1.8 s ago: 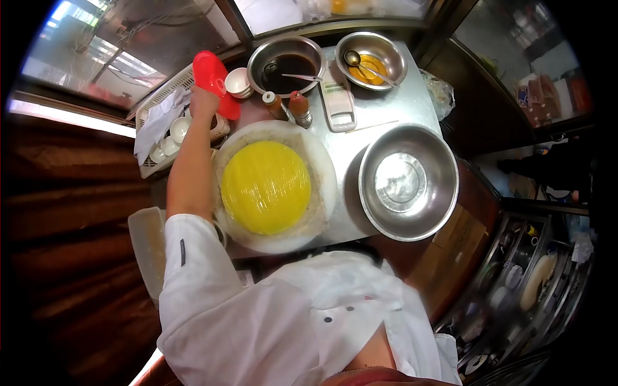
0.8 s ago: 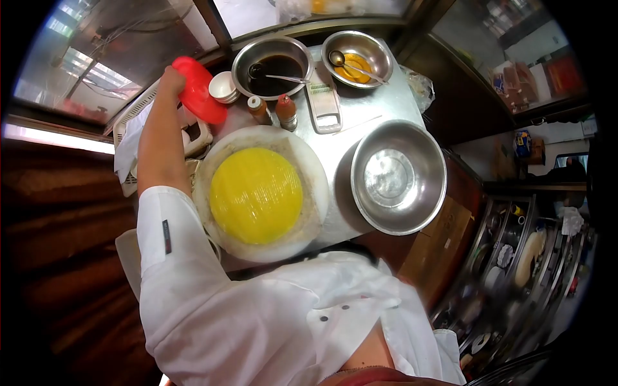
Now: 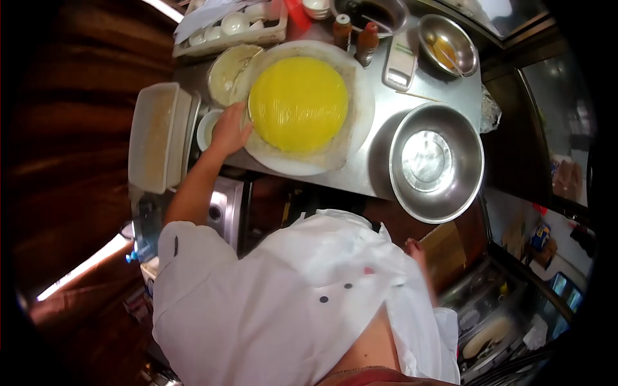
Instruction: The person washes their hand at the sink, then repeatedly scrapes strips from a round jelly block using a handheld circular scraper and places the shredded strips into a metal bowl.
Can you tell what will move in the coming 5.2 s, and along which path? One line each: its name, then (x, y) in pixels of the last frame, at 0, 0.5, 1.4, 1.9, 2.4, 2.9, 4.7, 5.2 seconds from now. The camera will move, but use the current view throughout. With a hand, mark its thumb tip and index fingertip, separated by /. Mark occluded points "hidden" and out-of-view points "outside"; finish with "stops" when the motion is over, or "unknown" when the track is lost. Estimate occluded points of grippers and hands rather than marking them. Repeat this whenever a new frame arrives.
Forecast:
metal faucet handle: hidden hidden hidden hidden (142, 215) (145, 205) (152, 207) (152, 207)
left hand: (251, 125)/(243, 103) (283, 126)/(248, 102) (279, 130)/(287, 116) (203, 201)/(224, 193) (155, 227)/(165, 225) (142, 202)/(152, 200) (192, 218)/(191, 213) (206, 242)/(205, 238)
right hand: (409, 239)/(408, 240) (406, 254)/(404, 253) (387, 264)/(387, 266) (403, 248)/(403, 248) (366, 234)/(369, 234) (353, 249)/(359, 247) (337, 257)/(345, 251) (366, 192)/(378, 182)

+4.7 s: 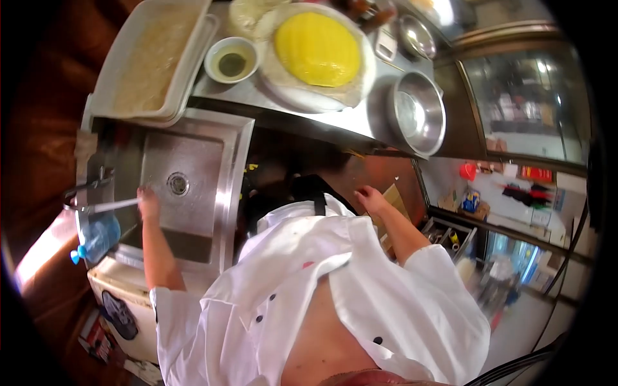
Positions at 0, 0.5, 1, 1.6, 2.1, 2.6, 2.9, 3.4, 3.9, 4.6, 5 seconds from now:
left hand: (150, 195)/(147, 188) (178, 219)/(174, 216) (215, 176)/(196, 160) (311, 42)/(293, 16) (335, 27)/(338, 19) (327, 77)/(326, 77) (239, 95)/(252, 96) (129, 200)/(135, 184) (128, 201)/(133, 195) (172, 236)/(168, 230) (188, 213)/(183, 208)
right hand: (355, 193)/(357, 190) (377, 127)/(382, 121) (367, 109)/(378, 101) (370, 108)/(380, 97) stops

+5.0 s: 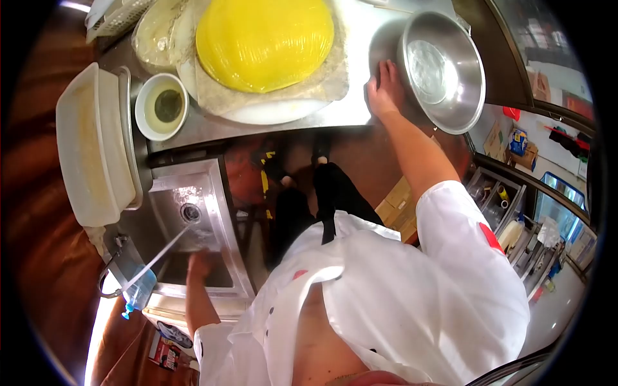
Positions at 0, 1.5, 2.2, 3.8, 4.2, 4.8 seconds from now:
left hand: (202, 249)/(197, 243) outside (172, 140)/(195, 133) (142, 259)/(142, 257) (195, 251)/(192, 247) (256, 142)/(217, 104)

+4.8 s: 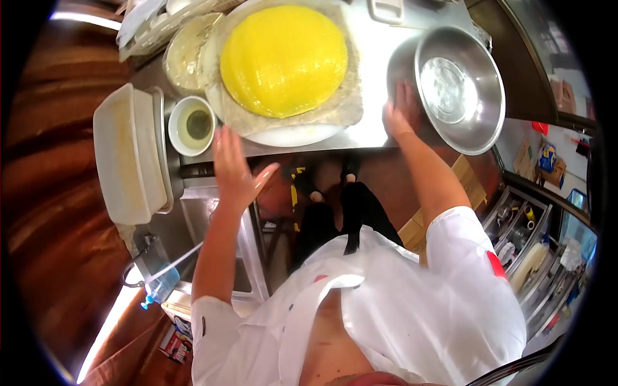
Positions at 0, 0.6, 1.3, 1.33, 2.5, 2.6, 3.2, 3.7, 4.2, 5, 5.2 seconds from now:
left hand: (273, 164)/(237, 131) (319, 31)/(285, 1) (344, 83)/(347, 90) (337, 86)/(342, 94) (175, 255)/(176, 244) (176, 253)/(177, 242) (170, 261)/(166, 260) (177, 249)/(175, 245) (207, 247)/(209, 240) (332, 66)/(308, 24) (320, 28)/outside

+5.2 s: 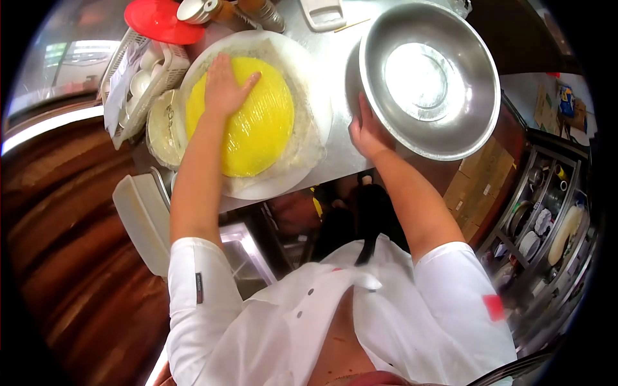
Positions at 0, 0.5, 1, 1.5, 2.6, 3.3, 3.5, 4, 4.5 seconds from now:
left hand: (256, 76)/(224, 54) (288, 111)/(289, 100) (252, 186)/(257, 191) (211, 276)/(214, 266) (217, 274)/(218, 275) (216, 275)/(216, 273) (216, 277)/(218, 274) (195, 279)/(195, 274) (183, 285)/(180, 279)
right hand: (356, 120)/(365, 93) (356, 120)/(365, 93) (356, 119)/(364, 97) (358, 112)/(362, 91) (419, 218)/(425, 209) (387, 233)/(398, 227) (379, 232)/(391, 228) (384, 235)/(396, 230) (395, 233)/(406, 231)

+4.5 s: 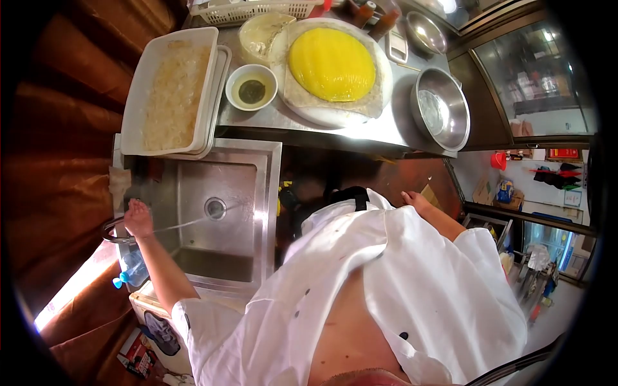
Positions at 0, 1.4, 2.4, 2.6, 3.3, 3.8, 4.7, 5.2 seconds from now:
left hand: (130, 207)/(130, 199) (328, 62)/(298, 60) (351, 54)/(348, 51) (333, 17)/(332, 21) (338, 37)/(340, 46) (340, 15)/(343, 23) (354, 27)/(356, 33) (377, 55)/(376, 62)
right hand: (402, 193)/(405, 199) (393, 100)/(402, 92) stops

